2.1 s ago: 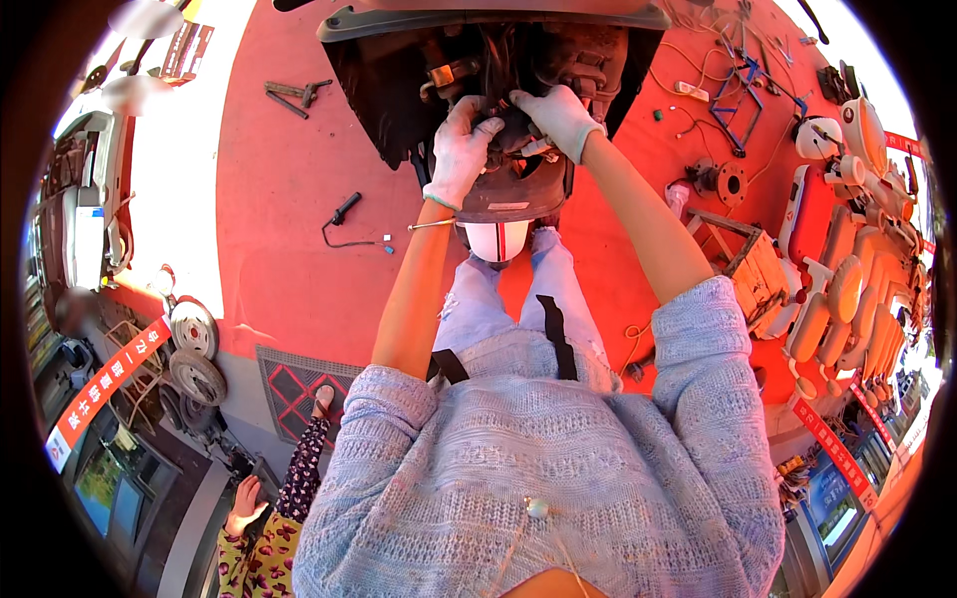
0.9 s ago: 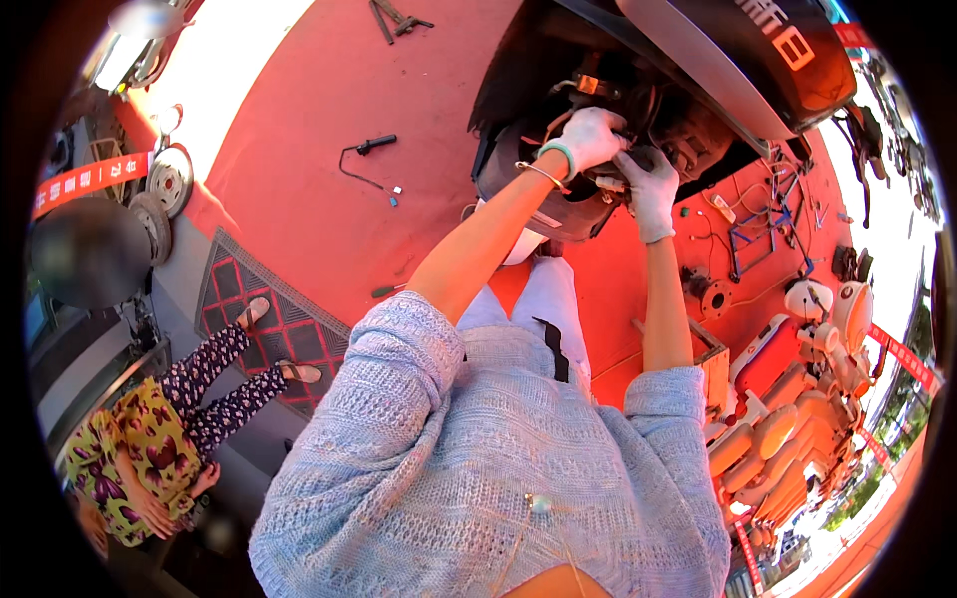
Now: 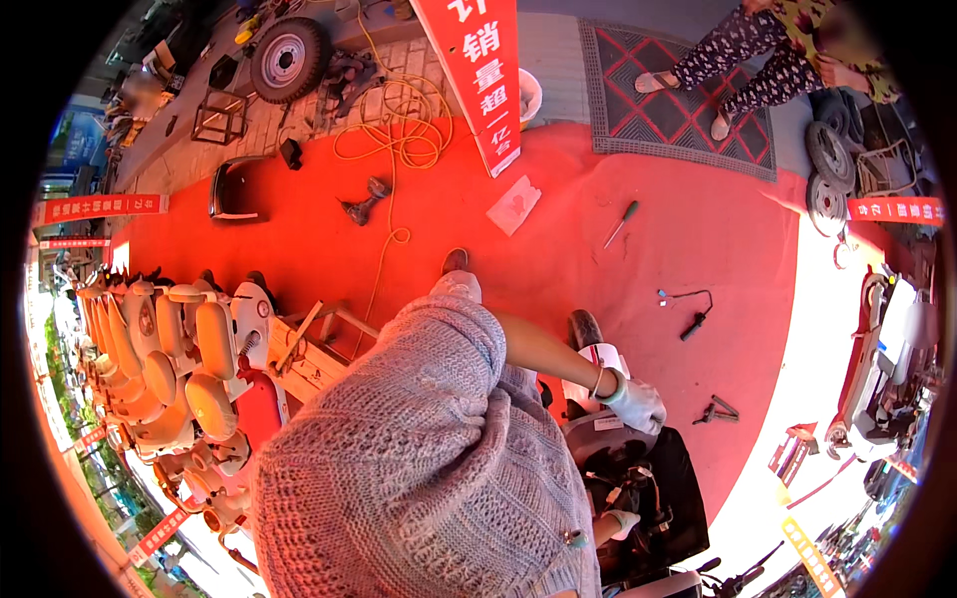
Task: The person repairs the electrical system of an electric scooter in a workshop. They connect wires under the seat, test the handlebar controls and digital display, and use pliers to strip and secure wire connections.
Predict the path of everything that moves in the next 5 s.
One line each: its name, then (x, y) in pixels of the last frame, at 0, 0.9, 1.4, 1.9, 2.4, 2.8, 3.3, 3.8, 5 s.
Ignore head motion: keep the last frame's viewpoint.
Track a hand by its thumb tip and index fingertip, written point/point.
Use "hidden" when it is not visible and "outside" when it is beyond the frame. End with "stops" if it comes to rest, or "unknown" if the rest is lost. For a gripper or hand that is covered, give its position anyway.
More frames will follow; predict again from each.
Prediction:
left hand: (654, 432)/(653, 429) outside outside outside outside outside stops
right hand: (606, 477)/(601, 477) (375, 38)/(380, 44) outside outside outside outside outside outside outside

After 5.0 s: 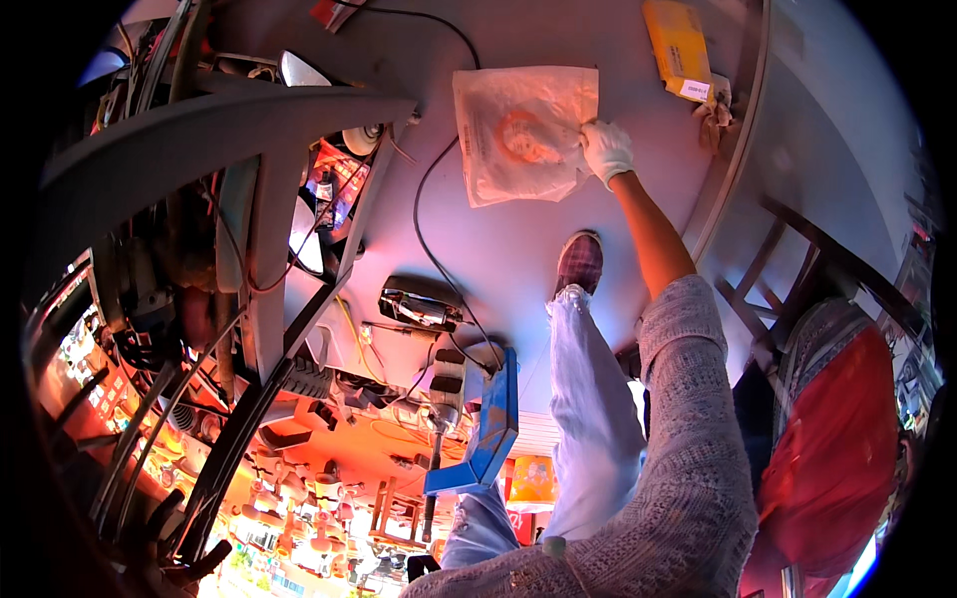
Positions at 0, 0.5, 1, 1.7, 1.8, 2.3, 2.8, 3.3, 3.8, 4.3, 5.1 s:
translucent plastic bag with orange logo: (525, 135) (498, 148) (483, 158) (393, 472) (393, 472) (393, 472) (393, 472) (443, 304) (467, 220) (483, 183) (483, 183)
single black zip tie: hidden hidden hidden (531, 327) (522, 383) (386, 382) (392, 405) (389, 420) (395, 427) (397, 462) outside
bunch of black zip ties: hidden hidden hidden hidden hidden hidden hidden (504, 220) (495, 208) (517, 329) (529, 596)
right hand: (581, 135)/(585, 133) (524, 187)/(530, 180) (494, 185)/(497, 188) (516, 355)/(512, 357) (502, 400)/(498, 401) (488, 272)/(495, 277) (509, 222)/(513, 227) (498, 227)/(500, 235) (482, 214)/(500, 215) (506, 352)/(507, 359) outside

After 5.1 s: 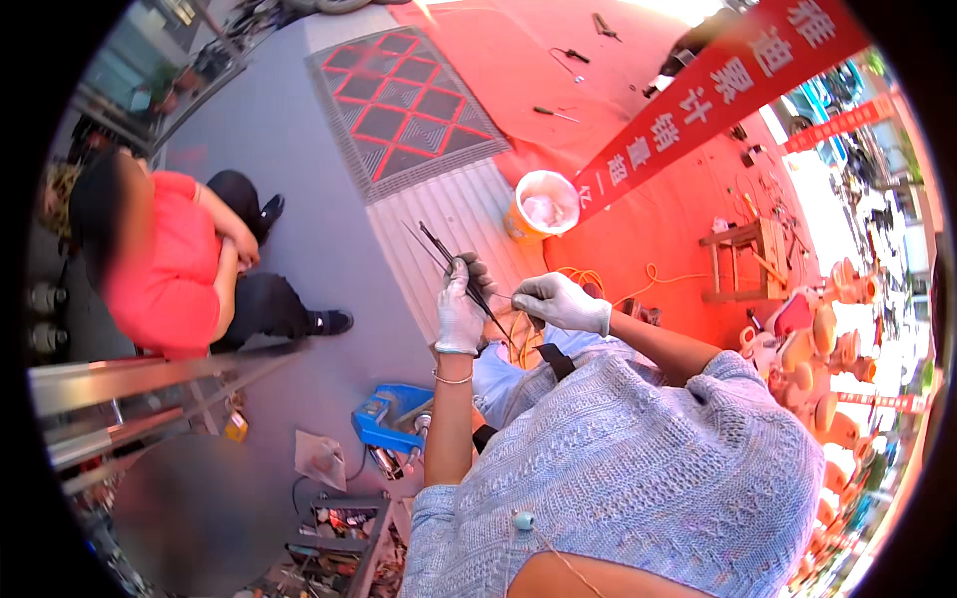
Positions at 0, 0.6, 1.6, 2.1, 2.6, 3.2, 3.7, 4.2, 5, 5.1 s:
single black zip tie: (446, 269) (725, 194) hidden hidden (758, 61) (754, 58) (772, 77) (765, 71) hidden hidden
bunch of black zip ties: (464, 281) (717, 189) (772, 257) (784, 236) stops
left hand: (455, 264)/(471, 261) (730, 206)/(728, 217) (769, 154)/(764, 158) (755, 118)/(752, 123) (759, 55)/(759, 60) (745, 45)/(744, 47) (756, 61)/(758, 64) (749, 56)/(743, 59) (735, 54)/(734, 55) (734, 54)/(734, 55)
right hand: (515, 305)/(516, 310) (773, 258)/(765, 256) (780, 253)/(779, 253) (796, 226)/(790, 227) (762, 69)/(756, 68) (765, 69)/(759, 69) (769, 67)/(765, 64) (762, 65)/(759, 65) (746, 69)/(745, 71) (746, 69)/(744, 71)

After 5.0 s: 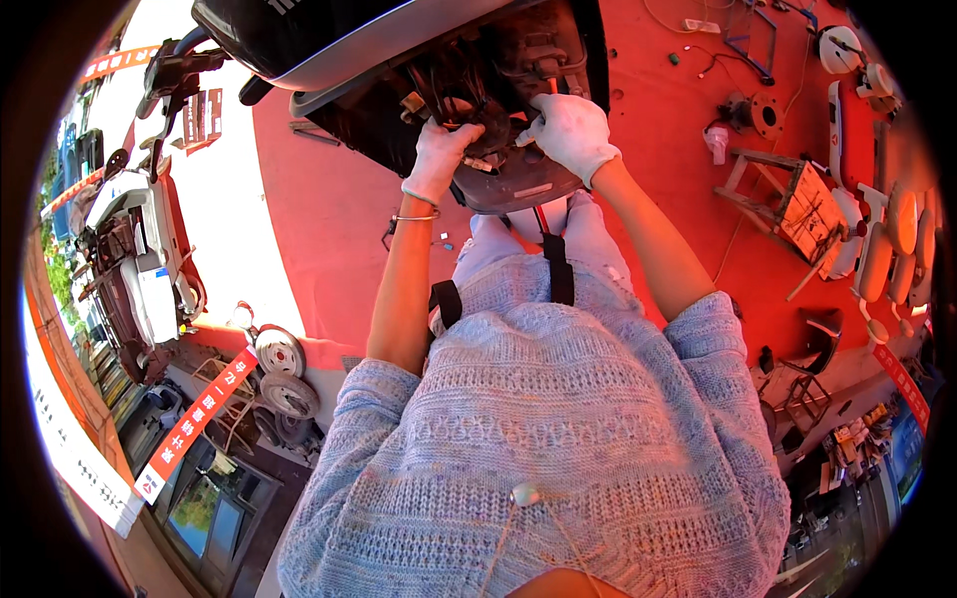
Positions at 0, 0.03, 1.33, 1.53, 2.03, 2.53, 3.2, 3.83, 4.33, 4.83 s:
left hand: (478, 127)/(472, 111) (478, 128)/(472, 111) (490, 132)/(477, 115) (492, 133)/(480, 114) (495, 127)/(479, 106) (495, 132)/(482, 109) (471, 140)/(465, 120) (469, 128)/(463, 128) (467, 115)/(467, 114) (461, 126)/(457, 125)
right hand: (542, 120)/(542, 115) (542, 120)/(542, 115) (536, 105)/(518, 94) (514, 107)/(496, 95) (514, 106)/(496, 100) (520, 106)/(501, 102) (513, 102)/(500, 98) (504, 105)/(498, 86) (497, 92)/(499, 83) (518, 93)/(514, 96)

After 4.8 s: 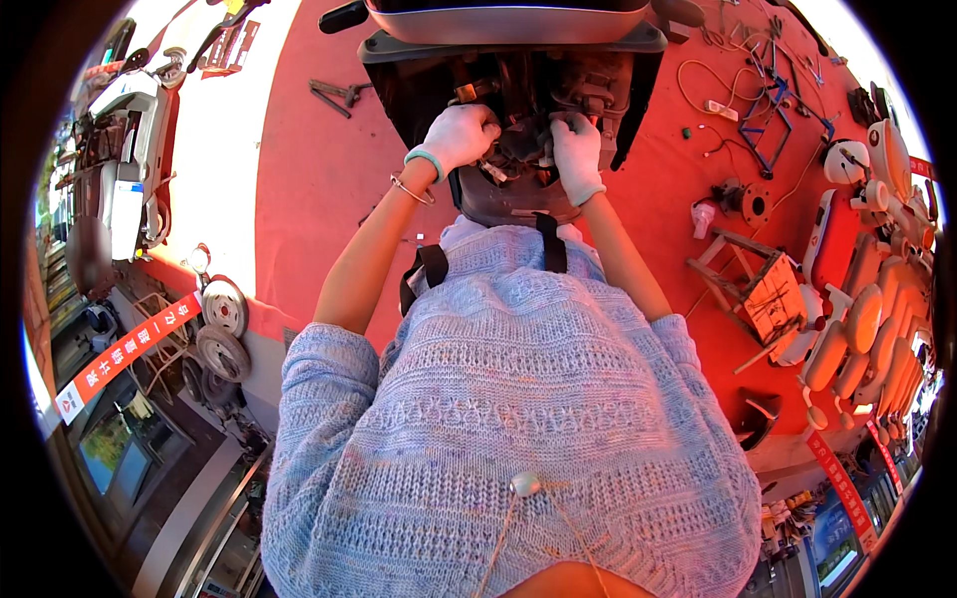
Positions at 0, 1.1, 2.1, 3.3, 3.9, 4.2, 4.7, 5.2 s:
left hand: (494, 131)/(489, 129) (503, 131)/(508, 132) (519, 123)/(529, 129) (520, 123)/(524, 130) (520, 120)/(523, 125) (522, 121)/(527, 125) (520, 120)/(527, 126) (530, 126)/(525, 141)
right hand: (553, 120)/(547, 121) (547, 126)/(536, 129) (548, 129)/(544, 133) (536, 120)/(527, 121) (539, 131)/(537, 130) (541, 127)/(540, 127) (532, 128)/(536, 128) (533, 134)/(540, 136)

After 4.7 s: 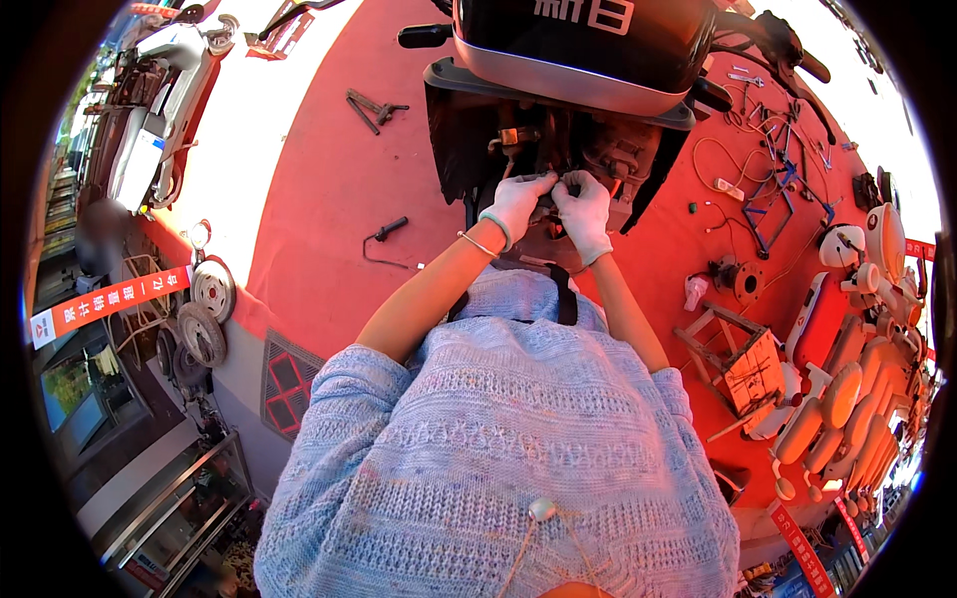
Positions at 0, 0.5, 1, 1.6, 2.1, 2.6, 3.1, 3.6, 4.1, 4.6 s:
single black zip tie: (556, 176) (560, 184) (549, 192) (545, 179) (534, 189) (535, 180) (527, 184) (528, 186) (538, 193) (536, 202)
left hand: (549, 173)/(554, 179) (557, 180)/(550, 193) (546, 185)/(548, 191) (522, 181)/(525, 183) (521, 189)/(521, 185) (526, 185)/(526, 180) (517, 194)/(520, 186) (517, 198)/(519, 190) (524, 213)/(527, 209) (507, 196)/(509, 186)
right hand: (558, 182)/(561, 183) (558, 188)/(564, 191) (543, 204)/(548, 203) (563, 168)/(561, 163) (540, 194)/(547, 191) (542, 179)/(551, 183) (529, 188)/(545, 186) (533, 186)/(547, 188) (542, 177)/(555, 184) (560, 200)/(562, 203)

